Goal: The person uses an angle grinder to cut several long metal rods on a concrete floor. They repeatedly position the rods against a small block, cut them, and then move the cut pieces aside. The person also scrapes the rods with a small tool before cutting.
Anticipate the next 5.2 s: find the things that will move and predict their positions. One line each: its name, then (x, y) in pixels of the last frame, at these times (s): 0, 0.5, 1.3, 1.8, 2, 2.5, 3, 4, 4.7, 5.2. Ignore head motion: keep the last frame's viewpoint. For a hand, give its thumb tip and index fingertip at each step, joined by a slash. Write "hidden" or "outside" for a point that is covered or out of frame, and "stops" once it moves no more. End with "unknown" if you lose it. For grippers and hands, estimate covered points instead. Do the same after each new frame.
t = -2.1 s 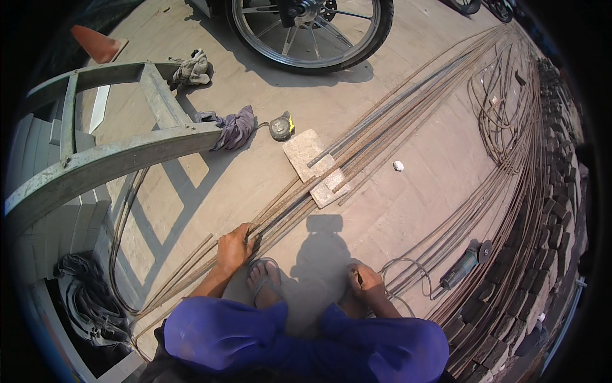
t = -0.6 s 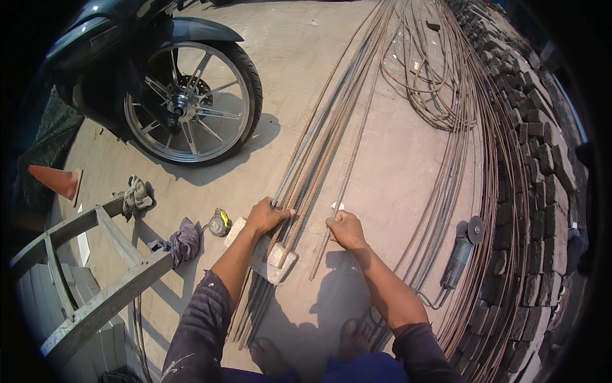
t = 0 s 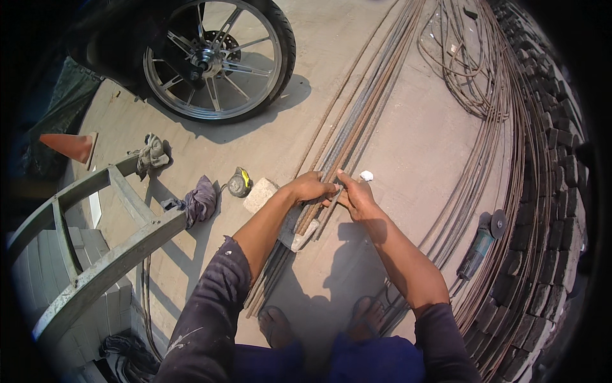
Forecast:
single straight rusty rebar rod: (368, 129) (357, 124) hidden hidden hidden hidden hidden hidden hidden hidden
bundle of long straight rebar rods: (358, 115) (351, 116) (406, 35) stops
left hand: (337, 187)/(327, 185) (326, 189)/(325, 189) (237, 293)/(232, 283) (227, 377)/(222, 338) (279, 370)/(281, 337) (284, 376)/(292, 343) (283, 374)/(291, 341) (285, 377)/(297, 347) outside outside
right hand: (338, 170)/(343, 178) (331, 177)/(341, 166) (348, 331)/(351, 323) (355, 336)/(362, 326) (360, 340)/(366, 331) (366, 344)/(372, 338) (366, 356)/(372, 352) (356, 344)/(365, 338) (318, 357)/(328, 350) outside

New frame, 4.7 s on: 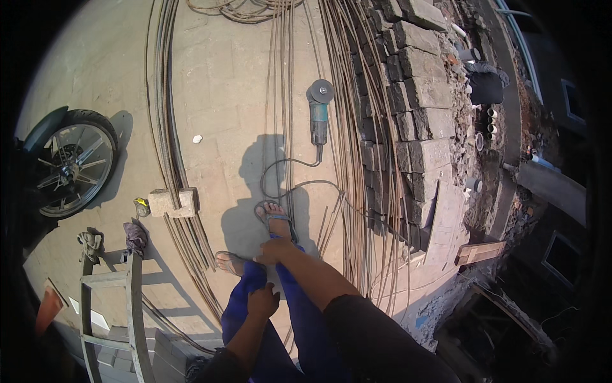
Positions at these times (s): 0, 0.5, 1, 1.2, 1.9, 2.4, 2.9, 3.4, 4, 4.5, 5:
left hand: (279, 297)/(272, 290) (272, 362)/(260, 343) (249, 374)/(237, 349) (250, 370)/(243, 350) (272, 369)/(264, 353) (287, 381)/(274, 368) outside/(219, 381) (162, 321)/(164, 312) (122, 261)/(124, 249) (87, 177)/(95, 183) (207, 28)/(203, 34)
right hand: (258, 261)/(265, 253) (268, 327)/(276, 305) (262, 349)/(272, 318) (276, 347)/(289, 322) (298, 365)/(301, 340) (316, 350)/(311, 335) (377, 316)/(372, 314) (368, 333)/(365, 329) (358, 279)/(350, 273) (338, 78)/(328, 89) (213, 103)/(240, 100)

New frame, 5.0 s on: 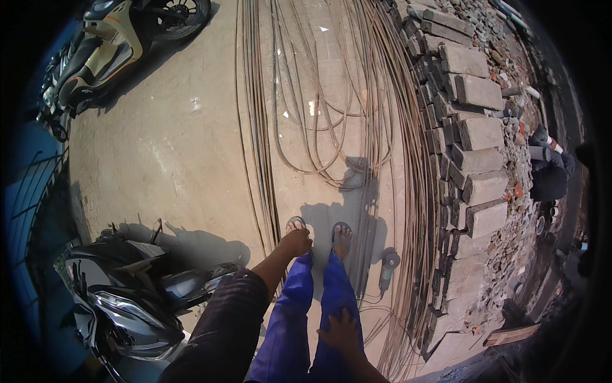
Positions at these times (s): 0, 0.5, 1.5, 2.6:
long U-bent rebar rod: (306, 170) (305, 171) (281, 187) outside
left hand: (310, 241)/(307, 234) (314, 188)/(310, 166) (295, 190)/(294, 191) (294, 380)/(293, 377)
right hand: (320, 331)/(333, 318) (318, 328)/(329, 321) (331, 319)/(337, 312) outside/(383, 380)

